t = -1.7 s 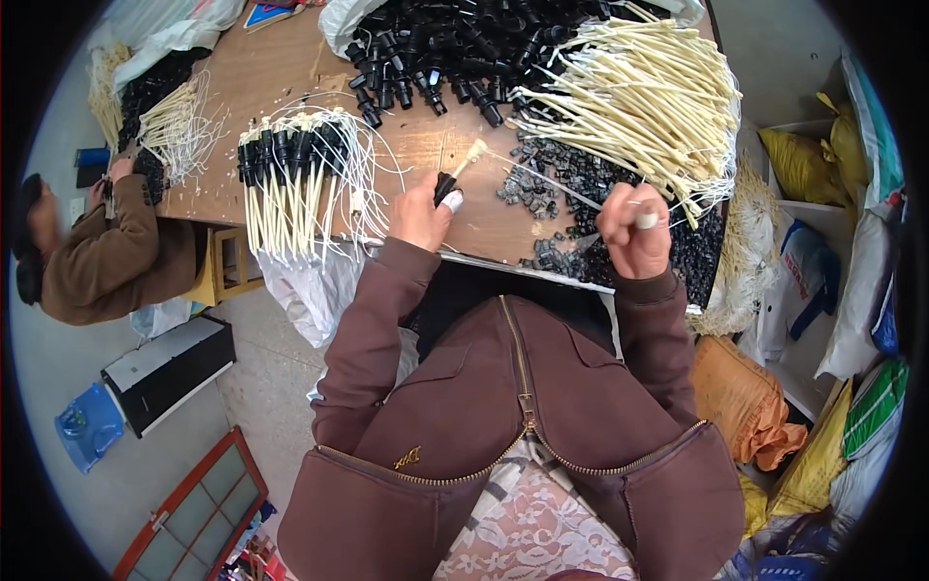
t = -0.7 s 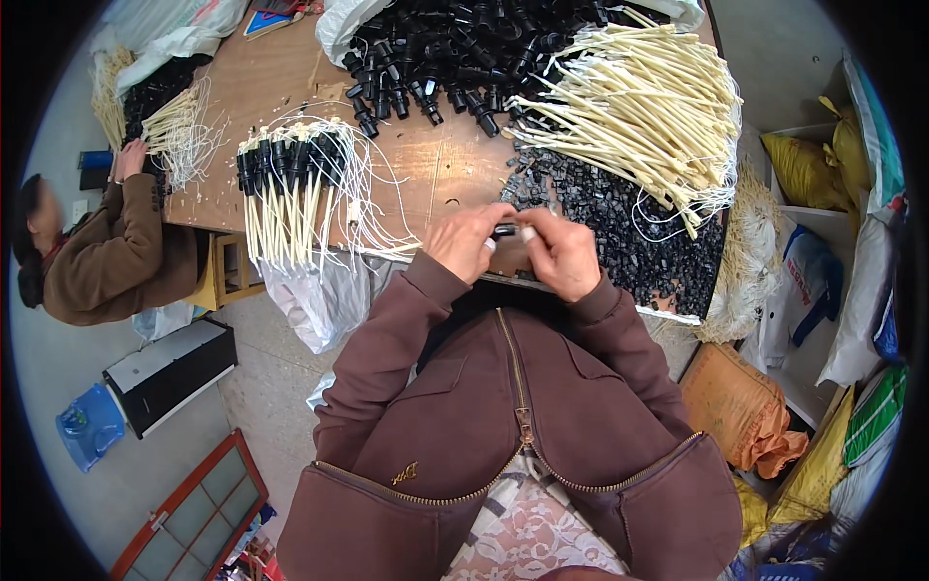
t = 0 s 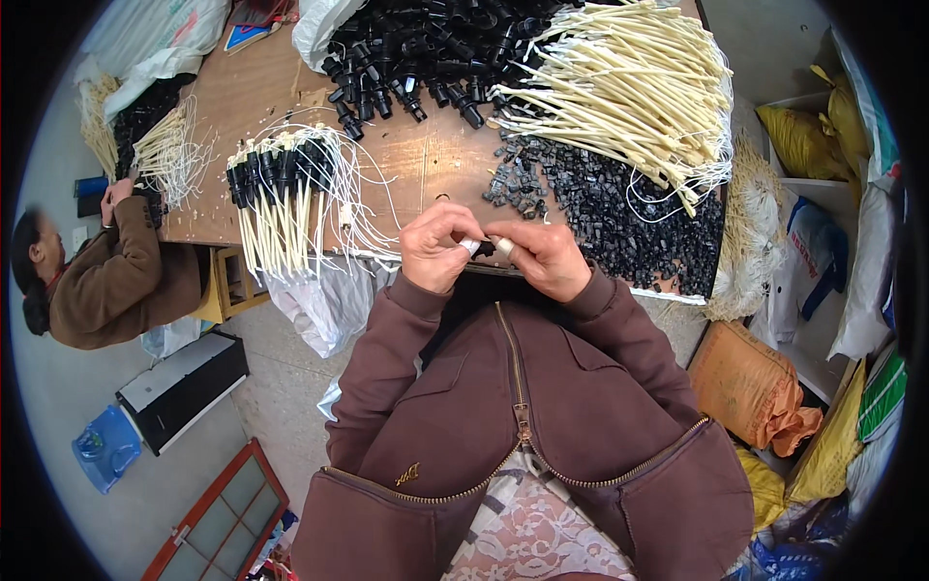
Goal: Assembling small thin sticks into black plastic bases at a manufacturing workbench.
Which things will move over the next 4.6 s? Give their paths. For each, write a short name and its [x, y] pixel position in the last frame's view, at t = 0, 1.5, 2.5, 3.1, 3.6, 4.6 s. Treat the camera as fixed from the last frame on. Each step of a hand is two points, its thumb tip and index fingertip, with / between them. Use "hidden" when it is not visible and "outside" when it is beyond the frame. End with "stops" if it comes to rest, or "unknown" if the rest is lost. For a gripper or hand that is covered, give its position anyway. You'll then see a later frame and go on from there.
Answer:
cream stick with white string: [386, 256] [410, 248] [408, 250] hidden hidden hidden
black plastic base: [483, 248] [503, 228] [520, 216] [253, 172] hidden hidden
cream stick with white string: hidden hidden hidden hidden [603, 155] [563, 206]
left hand: [471, 244]/[477, 235] [498, 222]/[508, 209] [502, 235]/[515, 213] [264, 182]/[239, 163] [460, 136]/[477, 115] [490, 200]/[508, 192]
right hand: [503, 246]/[493, 233] [517, 230]/[515, 217] [526, 232]/[529, 213] [485, 259]/[474, 239] [623, 167]/[624, 152] [587, 213]/[580, 176]

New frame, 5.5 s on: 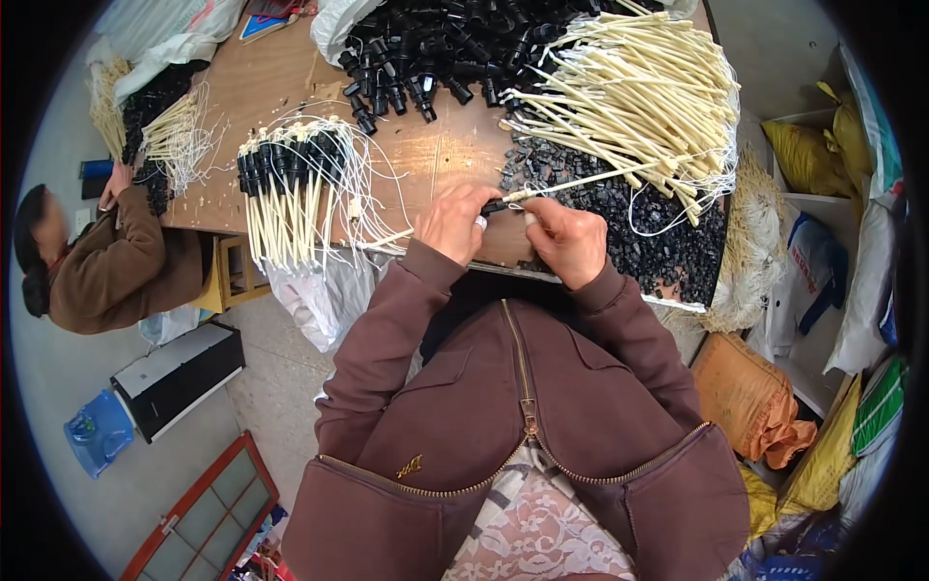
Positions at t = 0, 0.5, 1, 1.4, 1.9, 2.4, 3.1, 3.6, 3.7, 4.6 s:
cream stick with white string: [512, 198] [400, 252] [472, 280] [497, 297] [497, 286] [486, 268] [433, 258] [425, 272] [422, 273] [491, 278]
black plastic base: [492, 208] [494, 235] [542, 255] [563, 267] [566, 265] [543, 249] [531, 255] [520, 253] [516, 256] [528, 257]
left hand: [474, 218]/[494, 194] [488, 241]/[511, 202] [416, 369]/[420, 362] [478, 414]/[483, 409] [478, 407]/[480, 405] [397, 357]/[397, 347] [523, 259]/[530, 241] [496, 257]/[508, 242] [494, 255]/[508, 242] [486, 211]/[495, 172]
right hand: [530, 218]/[526, 206] [520, 235]/[508, 217] [572, 258]/[565, 246] [590, 263]/[579, 254] [590, 259]/[583, 248] [580, 255]/[574, 240] [562, 249]/[557, 241] [547, 254]/[534, 240] [543, 255]/[539, 249] [549, 239]/[545, 236]

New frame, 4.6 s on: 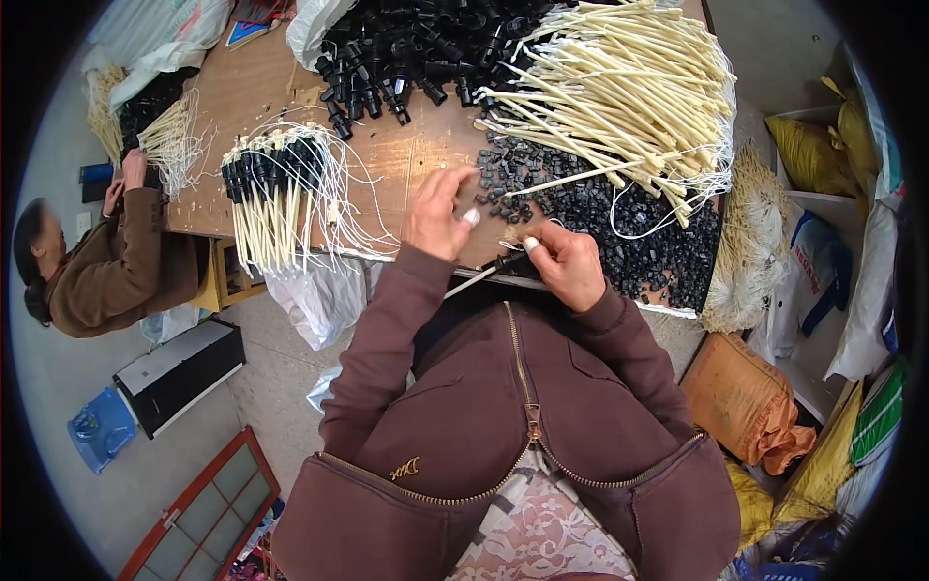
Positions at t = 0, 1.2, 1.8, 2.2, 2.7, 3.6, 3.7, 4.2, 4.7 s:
cream stick with white string: [470, 282] [419, 226] [401, 275] [525, 273] [525, 271] [381, 288] [380, 278] hidden hidden
black plastic base: [508, 260] hidden [455, 222] [486, 227] [461, 235] [476, 236] [478, 237] [310, 163] [278, 164]
left hand: [467, 213]/[473, 173] [531, 221]/[533, 212] [453, 224]/[453, 211] [484, 245]/[484, 210] [471, 248]/[469, 223] [463, 261]/[466, 244] [463, 251]/[465, 233] [312, 175]/[301, 162] [282, 176]/[269, 163]
right hand: [530, 242]/[527, 238] [521, 194]/[513, 193] [462, 222]/[459, 212] [504, 199]/[490, 185] [504, 230]/[454, 233] [482, 249]/[473, 230] [490, 242]/[480, 223] [503, 264]/[483, 248] [464, 286]/[447, 261]

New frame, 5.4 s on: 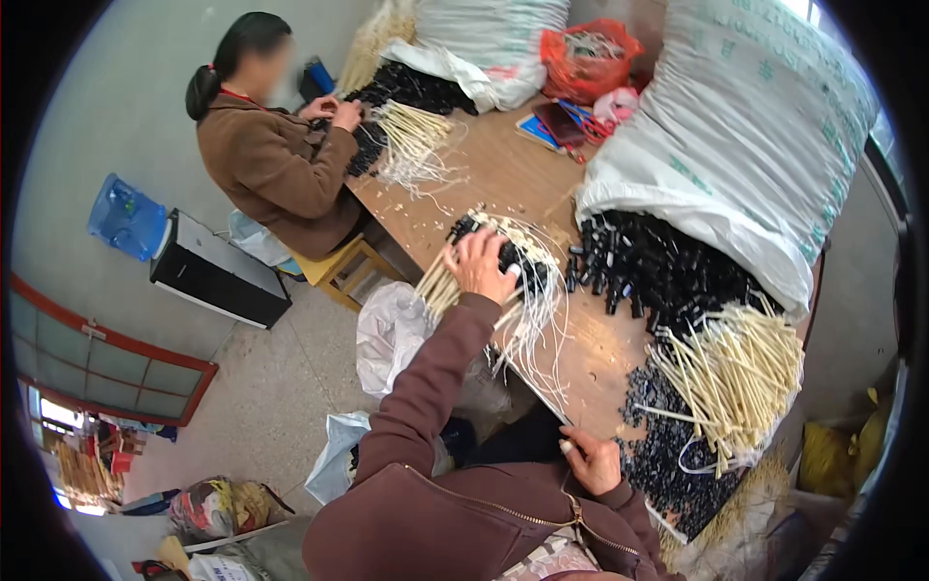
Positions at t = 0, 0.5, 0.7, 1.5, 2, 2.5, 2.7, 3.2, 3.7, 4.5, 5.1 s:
cream stick with white string: [674, 415] [674, 415] [674, 415] [638, 374] [626, 383] [648, 413] [614, 343] [623, 381] [544, 373] [595, 403] [554, 375]
black plastic base: hidden [611, 284] [609, 312] [610, 359] [603, 356] [587, 353] [581, 351] [602, 382] [608, 401] [614, 412] [618, 406]
left hand: [502, 270]/[504, 242] [602, 303]/[617, 281] [588, 327]/[607, 320] [600, 362]/[620, 333] [587, 359]/[613, 349] [620, 408]/[641, 399] [583, 363]/[591, 354] [591, 389]/[608, 378] [593, 399]/[617, 391] [615, 362]/[633, 351] [613, 401]/[626, 392]
right hand: [564, 446]/[565, 432] [599, 433]/[606, 412] [659, 429]/[667, 413] [660, 417]/[663, 393] [645, 419]/[644, 397] [651, 410]/[658, 397] [690, 438]/[685, 435] [625, 405]/[627, 400] [619, 408]/[621, 399] [630, 415]/[625, 408] [626, 409]/[626, 408]

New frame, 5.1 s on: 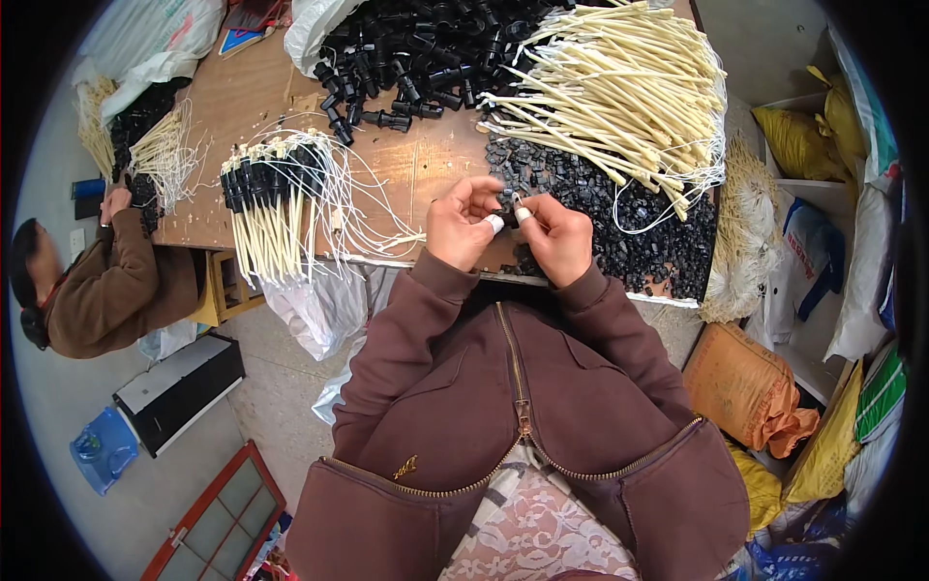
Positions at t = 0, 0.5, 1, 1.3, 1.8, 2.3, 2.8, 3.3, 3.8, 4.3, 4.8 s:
cream stick with white string: [409, 238] [403, 249] [397, 253] [373, 264] hidden hidden hidden hidden hidden hidden hidden
black plastic base: [507, 218] [511, 222] [506, 227] [477, 210] hidden hidden hidden hidden hidden hidden hidden
cream stick with white string: hidden hidden hidden hidden hidden [554, 147] [521, 155] [508, 213] [486, 162] [489, 167] [504, 200]
black plastic base: hidden hidden hidden hidden hidden [455, 148] [438, 168] [477, 202] [467, 194] [466, 196] [481, 210]
left hand: [496, 216]/[503, 198] [487, 211]/[500, 185] [492, 231]/[502, 204] [464, 224]/[469, 198] [316, 169]/[303, 129] [445, 158]/[460, 135] [437, 183]/[450, 150] [463, 206]/[489, 189] [486, 207]/[489, 190] [482, 216]/[487, 193] [464, 223]/[481, 199]
right hand: [519, 215]/[519, 213] [534, 209]/[525, 200] [521, 229]/[518, 209] [499, 215]/[497, 188] [525, 207]/[521, 181] [597, 172]/[598, 161] [576, 199]/[573, 183] [533, 233]/[529, 220] [505, 237]/[501, 223] [507, 225]/[502, 213] [505, 217]/[500, 207]

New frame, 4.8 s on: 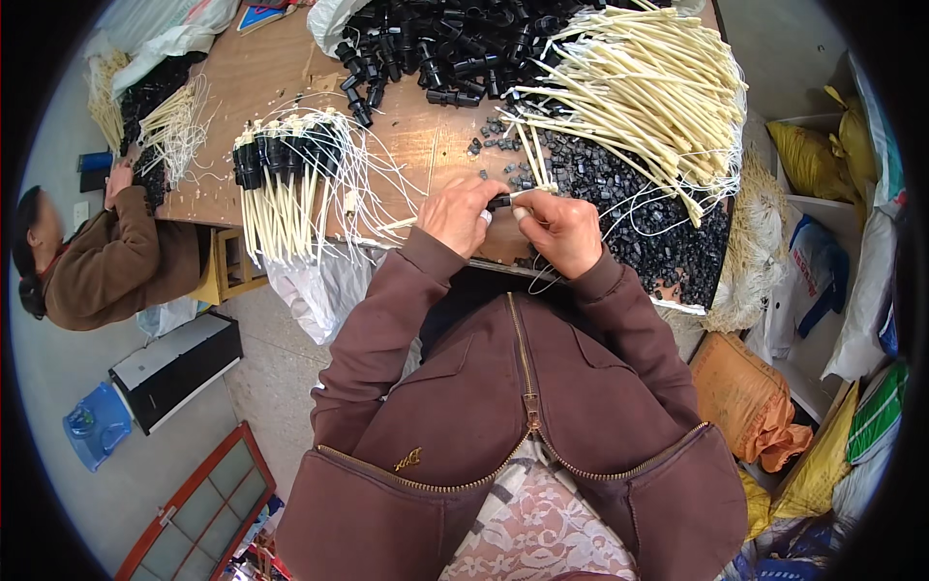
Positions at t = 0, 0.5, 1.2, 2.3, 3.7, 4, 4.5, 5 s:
cream stick with white string: [523, 193] [524, 168] [524, 201] [527, 207] [407, 243] [475, 244] [484, 235] [432, 246]
black plastic base: [498, 202] [494, 192] [501, 209] [502, 214] [506, 228] [506, 232] [521, 217] [526, 231]
left hand: [480, 213]/[499, 191] [499, 207]/[505, 180] [481, 222]/[501, 195] [483, 226]/[504, 201] [487, 228]/[497, 219] [479, 176]/[494, 166] [490, 180]/[497, 162] [508, 223]/[539, 205]
right hand: [523, 211]/[518, 200] [527, 217]/[521, 204] [525, 219]/[521, 209] [537, 229]/[522, 217] [522, 230]/[516, 212] [525, 227]/[516, 215] [541, 206]/[535, 205] [532, 213]/[526, 206]

